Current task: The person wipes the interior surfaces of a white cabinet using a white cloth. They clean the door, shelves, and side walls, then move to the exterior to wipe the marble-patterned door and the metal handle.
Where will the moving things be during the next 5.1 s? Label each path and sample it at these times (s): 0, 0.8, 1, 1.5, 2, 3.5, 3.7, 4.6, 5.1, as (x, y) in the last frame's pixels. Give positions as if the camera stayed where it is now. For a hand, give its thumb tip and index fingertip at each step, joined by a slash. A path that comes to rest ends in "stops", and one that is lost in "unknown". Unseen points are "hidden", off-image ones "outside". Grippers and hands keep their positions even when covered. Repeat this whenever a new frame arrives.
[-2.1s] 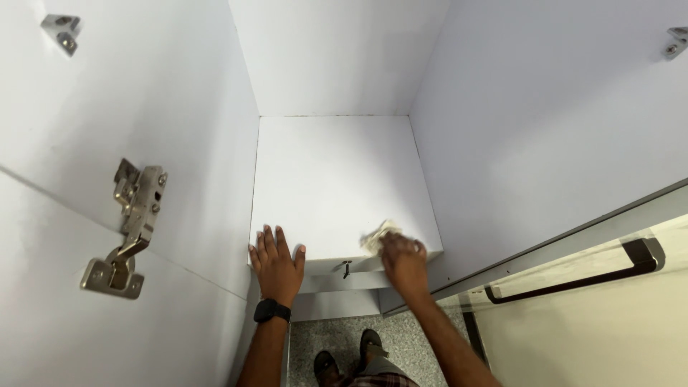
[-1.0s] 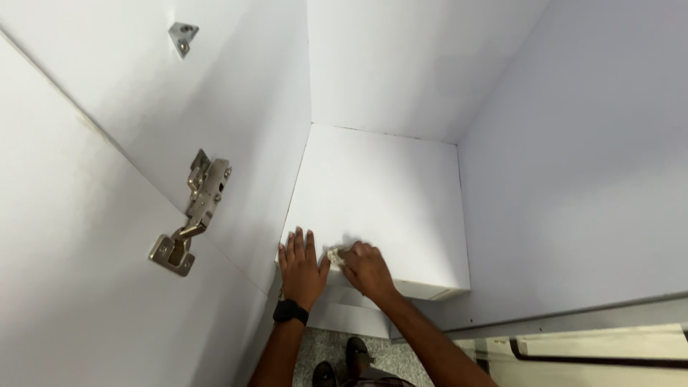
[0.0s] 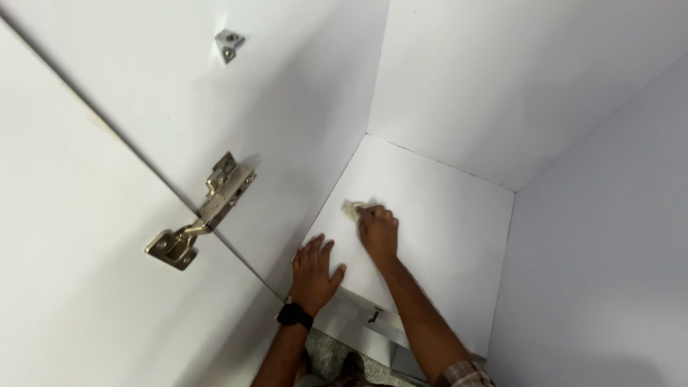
crumpled white cloth: (355, 210) (370, 216) (408, 233) (535, 318) (623, 344) (580, 320) outside outside outside
left hand: (342, 267)/(330, 243) (361, 242)/(363, 220) (398, 247)/(398, 229) (538, 326)/(536, 315) (615, 380)/(620, 335) (571, 338)/(569, 331) (684, 365)/outside outside outside
right hand: (359, 226)/(354, 215) (373, 247)/(368, 225) (405, 275)/(406, 250) outside outside outside outside outside outside

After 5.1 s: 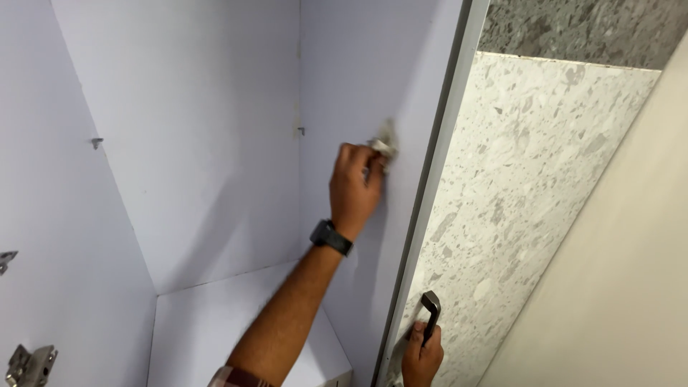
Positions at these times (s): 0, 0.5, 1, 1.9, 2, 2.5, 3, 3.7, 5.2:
crumpled white cloth: (384, 143) (369, 132) (391, 136) (426, 103) (395, 95) (417, 96) (399, 120) (343, 189) (442, 244)
left hand: (382, 160)/(376, 156) (368, 150)/(364, 146) (386, 153)/(380, 146) (419, 119)/(413, 113) (396, 114)/(389, 112) (412, 111)/(406, 112) (398, 133)/(390, 135) (344, 200)/(338, 202) (433, 278)/(432, 251)
right hand: (420, 326)/(417, 329) (421, 326)/(419, 330) (416, 180)/(466, 133) (461, 143)/(486, 86) (463, 146)/(489, 90) (462, 161)/(480, 113) (454, 165)/(472, 121) (443, 174)/(460, 134) (433, 272)/(440, 263)

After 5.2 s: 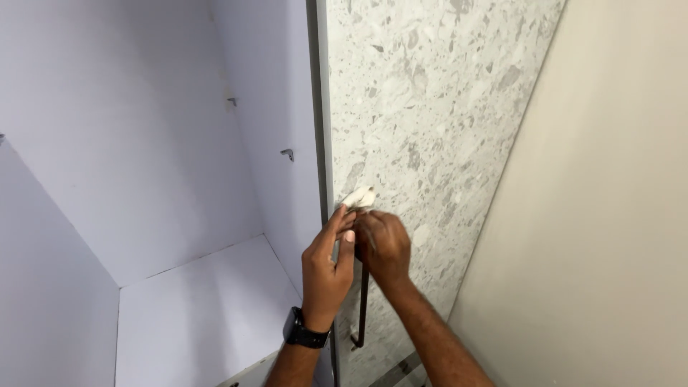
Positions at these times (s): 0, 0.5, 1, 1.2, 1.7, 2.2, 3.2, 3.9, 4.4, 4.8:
crumpled white cloth: (360, 198) (376, 205) (380, 205) (388, 205) (407, 190) (413, 168) (391, 34) (474, 46) (532, 26) (585, 27)
left hand: (348, 231)/(344, 207) (366, 296)/(366, 300) (370, 283)/(372, 294) (363, 284)/(366, 295) (367, 282)/(368, 294) (380, 280)/(381, 293) (394, 285)/(397, 297) (396, 287)/(397, 296) (395, 289)/(396, 298) (410, 268)/(394, 251)
right hand: (361, 225)/(365, 216) (376, 212)/(377, 205) (379, 214)/(379, 200) (386, 214)/(387, 201) (403, 200)/(404, 192) (411, 181)/(409, 171) (396, 44)/(395, 24) (477, 62)/(483, 38) (515, 53)/(516, 41) (558, 53)/(577, 24)

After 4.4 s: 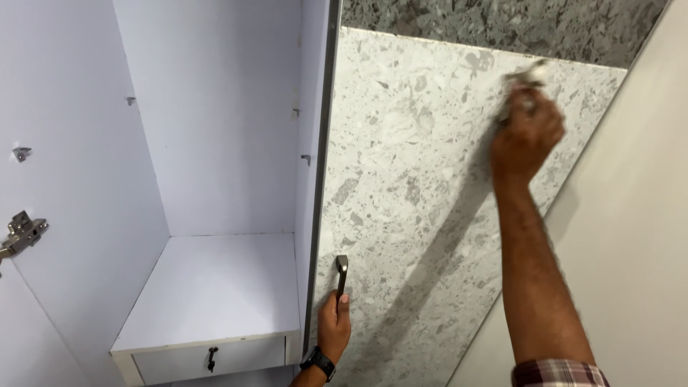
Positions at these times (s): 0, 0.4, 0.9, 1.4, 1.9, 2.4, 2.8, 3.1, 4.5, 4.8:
crumpled white cloth: (523, 84) (599, 97) (602, 94) (603, 84) (604, 82) (581, 75) (555, 65) (510, 56) (377, 140) (389, 192)
left hand: (346, 293)/(348, 304) (342, 263)/(331, 243) (371, 82)/(369, 35) (366, 83)/(364, 40) (364, 85)/(364, 45) (358, 87)/(357, 49) (357, 83)/(323, 51) (354, 83)/(323, 53) (343, 102)/(315, 66) (340, 108)/(309, 72)
right hand: (505, 106)/(506, 95) (568, 118)/(590, 94) (566, 127)/(584, 86) (570, 122)/(592, 89) (590, 112)/(596, 80) (563, 114)/(577, 87) (516, 103)/(507, 80) (492, 90)/(490, 72) (373, 156)/(375, 148) (376, 207)/(376, 205)

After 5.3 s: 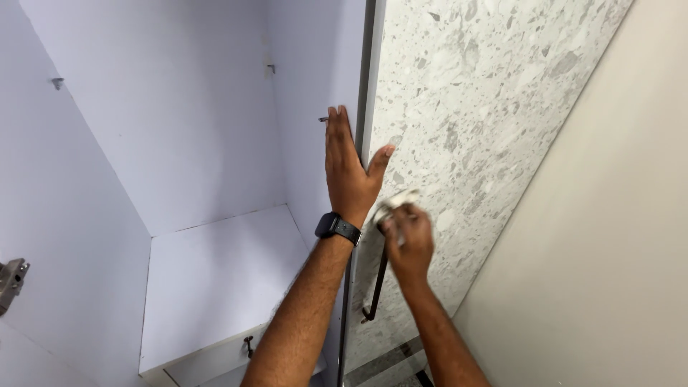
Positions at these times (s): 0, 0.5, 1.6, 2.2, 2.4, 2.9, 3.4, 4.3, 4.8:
crumpled white cloth: (393, 205) (399, 206) (505, 178) (514, 177) (517, 181) (505, 177) (456, 177) (388, 186) (359, 207)
left hand: (394, 149)/(341, 107) (385, 155)/(340, 116) (370, 178)/(341, 154) (357, 208)/(334, 186) (362, 208)/(339, 184) (363, 210)/(340, 186) (358, 214)/(336, 190) (358, 215)/(335, 192) (352, 214)/(344, 197)
right hand: (397, 218)/(403, 207) (397, 222)/(399, 212) (495, 189)/(499, 182) (510, 193)/(515, 178) (513, 190)/(517, 180) (505, 187)/(513, 182) (454, 190)/(459, 178) (398, 197)/(394, 210) (373, 212)/(369, 208)

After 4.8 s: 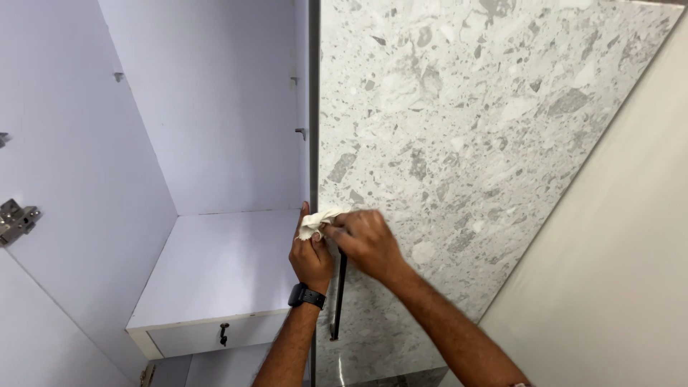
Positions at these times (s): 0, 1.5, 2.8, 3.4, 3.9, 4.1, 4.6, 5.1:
crumpled white cloth: (319, 224) outside (539, 21) (650, 18) (664, 12) (655, 22) (616, 39) (574, 117)
left hand: (314, 229)/(315, 212) (314, 234)/(304, 207) (312, 234)/(302, 208) (311, 232)/(302, 207) (314, 232)/(303, 207) (313, 226)/(302, 201) (343, 75)/(338, 22) (333, 85)/(324, 44)
right hand: (332, 231)/(329, 226) (377, 20)/(372, 11) (536, 56)/(537, 44) (627, 65)/(636, 40) (629, 57)/(642, 26) (636, 69)/(646, 39) (607, 91)/(604, 60) (561, 145)/(566, 124)

